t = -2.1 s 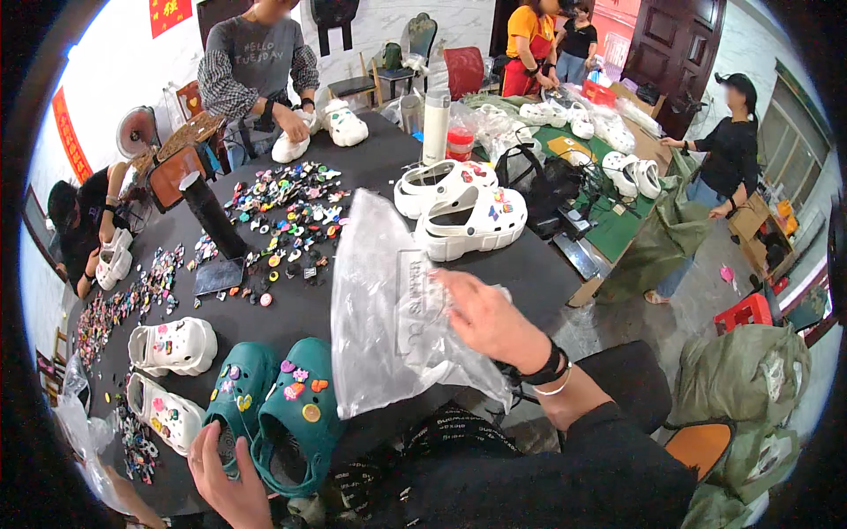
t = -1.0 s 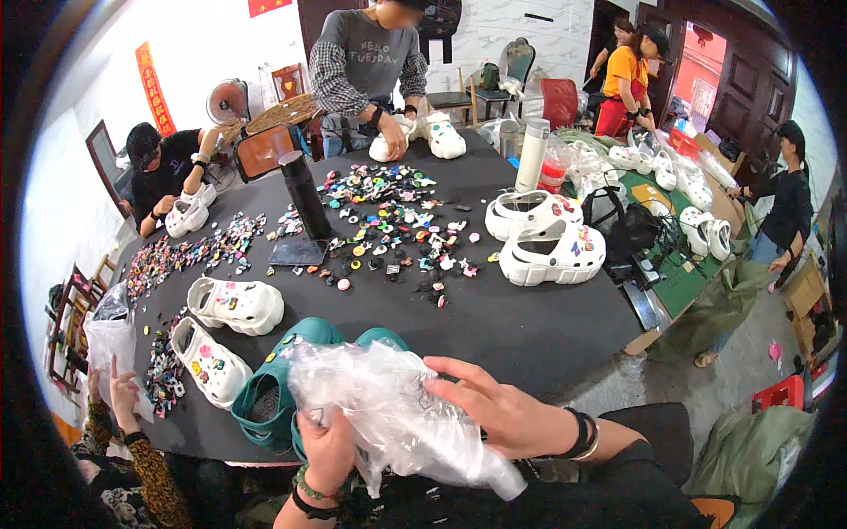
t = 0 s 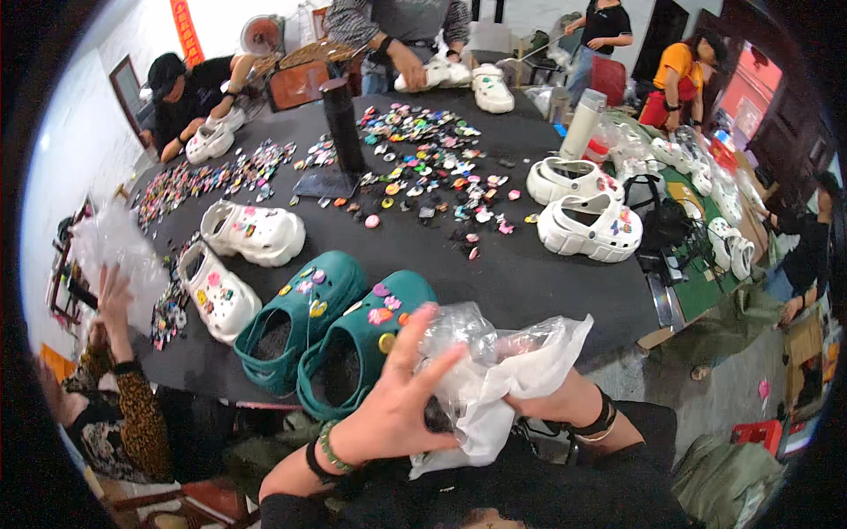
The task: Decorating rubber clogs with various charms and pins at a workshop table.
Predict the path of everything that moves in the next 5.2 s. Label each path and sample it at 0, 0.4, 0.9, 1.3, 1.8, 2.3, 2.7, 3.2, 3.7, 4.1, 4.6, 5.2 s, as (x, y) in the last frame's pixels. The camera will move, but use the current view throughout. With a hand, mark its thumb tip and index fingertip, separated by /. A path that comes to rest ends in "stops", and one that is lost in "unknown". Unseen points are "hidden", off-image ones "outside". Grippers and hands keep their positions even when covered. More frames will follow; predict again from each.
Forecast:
clear printed plastic bag: (492, 377) (476, 369) (508, 392) (659, 172) (617, 186) stops
teal clog with orange-slice charm: (364, 341) (364, 341) (364, 341) (375, 341) (378, 338) (384, 335) stops
small pink charm: (504, 226) (504, 226) (504, 226) (504, 226) (504, 226) (501, 230) (499, 232) (496, 236) (490, 243) (489, 247) (491, 258) (457, 294)
left hand: (460, 437)/(464, 341) (432, 412)/(461, 351) (463, 423)/(450, 329) (332, 373)/(325, 350) (343, 342)/(353, 330) (376, 316)/(388, 306) (376, 322)/(382, 309) (384, 328)/(390, 312) (389, 331)/(393, 314) (391, 335)/(394, 318) (395, 338)/(397, 321) (397, 338)/(400, 321)
right hand: (497, 395)/(487, 365) (534, 412)/(532, 340) (526, 392)/(518, 358) (669, 171)/(670, 175) (592, 210)/(590, 200) (506, 247)/(502, 242) (475, 242)/(472, 236) (499, 233)/(494, 233) (502, 236)/(492, 236) (496, 258)/(492, 250) (495, 263)/(493, 254) (465, 297)/(459, 289)

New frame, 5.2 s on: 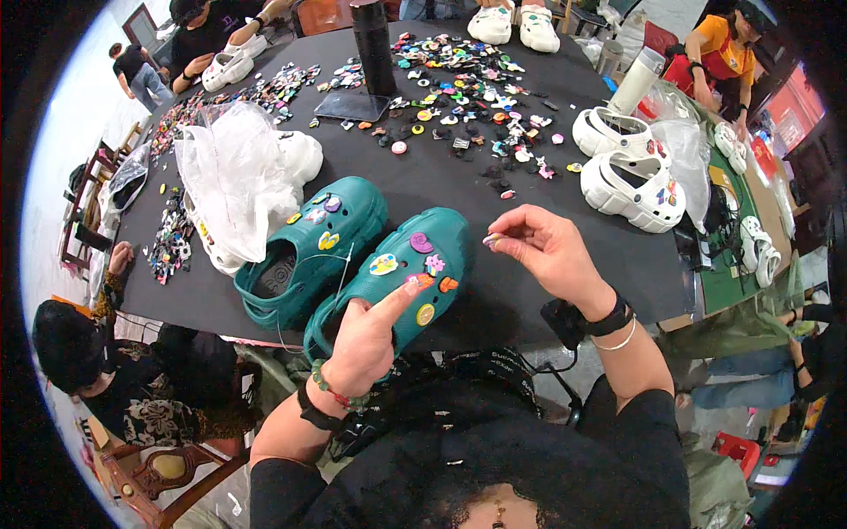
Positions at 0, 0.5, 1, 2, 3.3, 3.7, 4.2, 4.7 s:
small pink charm: (492, 239) (455, 284) (436, 303) hidden hidden hidden hidden hidden
left hand: (417, 282)/(422, 262) (404, 271)/(414, 259) (419, 287)/(418, 265) (411, 277)/(420, 266) (403, 297)/(413, 285) (399, 299)/(408, 288) (400, 302)/(411, 289) (398, 293)/(392, 279)
right hand: (500, 244)/(494, 233) (459, 290)/(458, 276) (446, 301)/(445, 291) (446, 292)/(441, 283) (428, 303)/(419, 276) (428, 315)/(422, 296) (432, 325)/(424, 297) (435, 328)/(428, 302)

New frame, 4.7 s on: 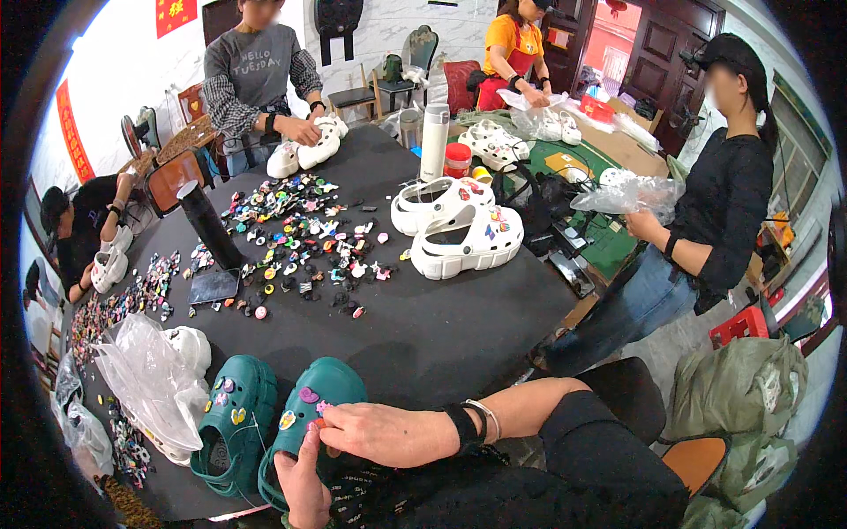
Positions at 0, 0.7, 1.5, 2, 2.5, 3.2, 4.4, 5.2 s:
translucent white plastic bag: (148, 378) (148, 378) (148, 378) (148, 378) (148, 378) (148, 378) (148, 378) (138, 405)
teal clog with orange-slice charm: (307, 423) (308, 423) (316, 422) (313, 426) (309, 422) (308, 421) (305, 423) (284, 457)
left hand: (310, 433)/(302, 424) (299, 441)/(298, 437) (281, 421)/(300, 410) (288, 426)/(302, 412) (287, 421)/(301, 409) (290, 423)/(304, 414) (294, 422)/(306, 409) (118, 397)/(90, 383)
right hand: (345, 448)/(330, 431) (342, 445)/(329, 431) (344, 446)/(329, 432) (366, 409)/(355, 402) (395, 297)/(393, 291) (347, 300)/(344, 287) (335, 279)/(332, 269) (307, 356)/(288, 341)

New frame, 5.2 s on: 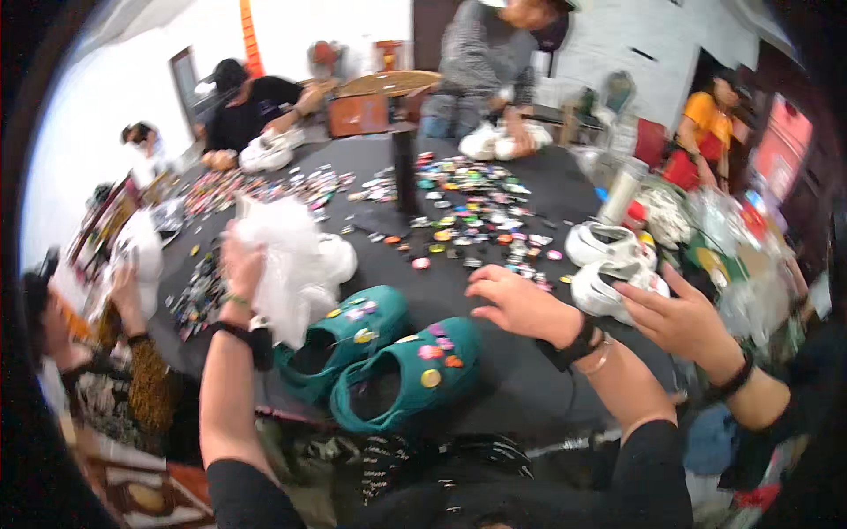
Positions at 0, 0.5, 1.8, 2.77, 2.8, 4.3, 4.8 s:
translucent white plastic bag: (281, 262) (546, 252) (820, 308) hidden hidden hidden hidden
teal clog with orange-slice charm: (410, 373) (410, 373) (438, 361) stops
small white and black charm: hidden hidden hidden hidden hidden (528, 266) (491, 312)
left hand: (256, 244)/(235, 217) (467, 250)/(432, 192) (388, 385)/(388, 362) (438, 347)/(444, 344) stops
right hand: (479, 316)/(472, 295) (543, 320)/(581, 222) (635, 295)/(629, 285) (509, 281)/(510, 274) (504, 282)/(505, 275) (526, 274)/(528, 267) (493, 320)/(492, 313)

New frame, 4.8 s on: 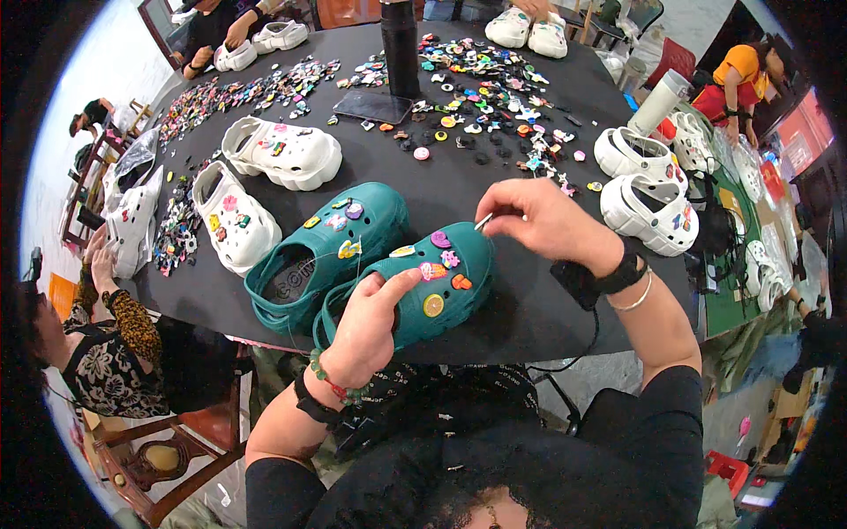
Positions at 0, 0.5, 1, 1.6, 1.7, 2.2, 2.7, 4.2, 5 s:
teal clog with orange-slice charm: (421, 283) (423, 281) (417, 280) (418, 284) (417, 283) (415, 285) (401, 298) (414, 301) (415, 299)
small white and black charm: (484, 221) (476, 202) (450, 290) (456, 294) (454, 294) (444, 303) (445, 307) (458, 314) (458, 312)
left hand: (419, 271)/(428, 260) (422, 269)/(433, 257) (414, 268)/(422, 261) (436, 297)/(434, 273) (437, 297)/(433, 273) (429, 301)/(422, 274) (434, 318)/(431, 290) (445, 320)/(441, 293) (417, 291)/(436, 277)
right hand: (488, 231)/(486, 221) (490, 211)/(487, 200) (459, 298)/(460, 286) (463, 304)/(471, 292) (460, 303)/(469, 293) (453, 312)/(460, 299) (454, 306)/(446, 238) (462, 326)/(454, 247) (465, 316)/(455, 241)

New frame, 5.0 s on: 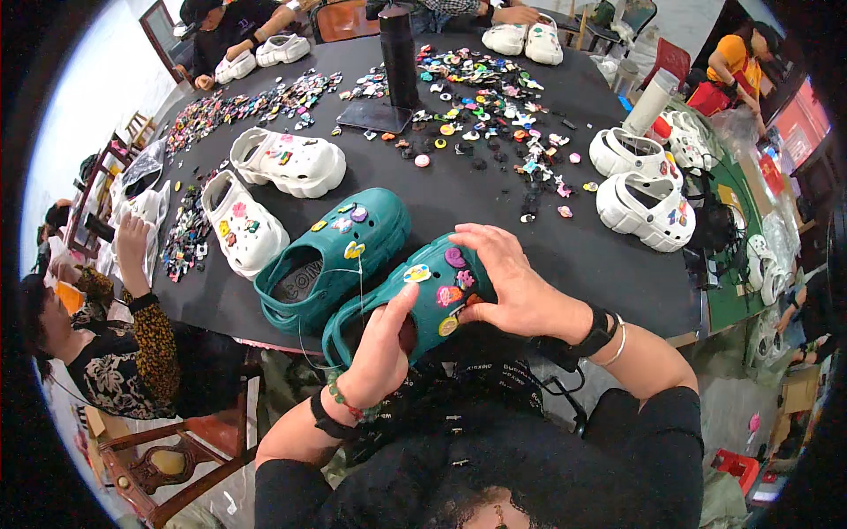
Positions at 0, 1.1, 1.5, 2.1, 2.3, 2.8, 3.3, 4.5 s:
teal clog with orange-slice charm: (417, 299) (402, 298) (413, 291) (462, 291) (465, 309) (461, 310) (468, 308) (468, 308)
teal clog with butterfly charm: (333, 255) (333, 255) (348, 250) (355, 241) (374, 240) stops
small white and black charm: (459, 311) hidden hidden hidden hidden hidden (516, 294) (516, 294)
left hand: (418, 288)/(437, 276) (301, 283)/(302, 259) (312, 223)/(340, 233) (351, 238)/(364, 224) (387, 240)/(394, 226) (376, 224)/(389, 218) (368, 220)/(386, 215) (367, 228)/(382, 223)
right hand: (466, 314)/(453, 241) (441, 331)/(381, 291) (446, 301)/(426, 287) (495, 300)/(488, 288) (497, 321)/(478, 310) (497, 318)/(472, 306) (540, 195)/(527, 183) (506, 151)/(504, 148)

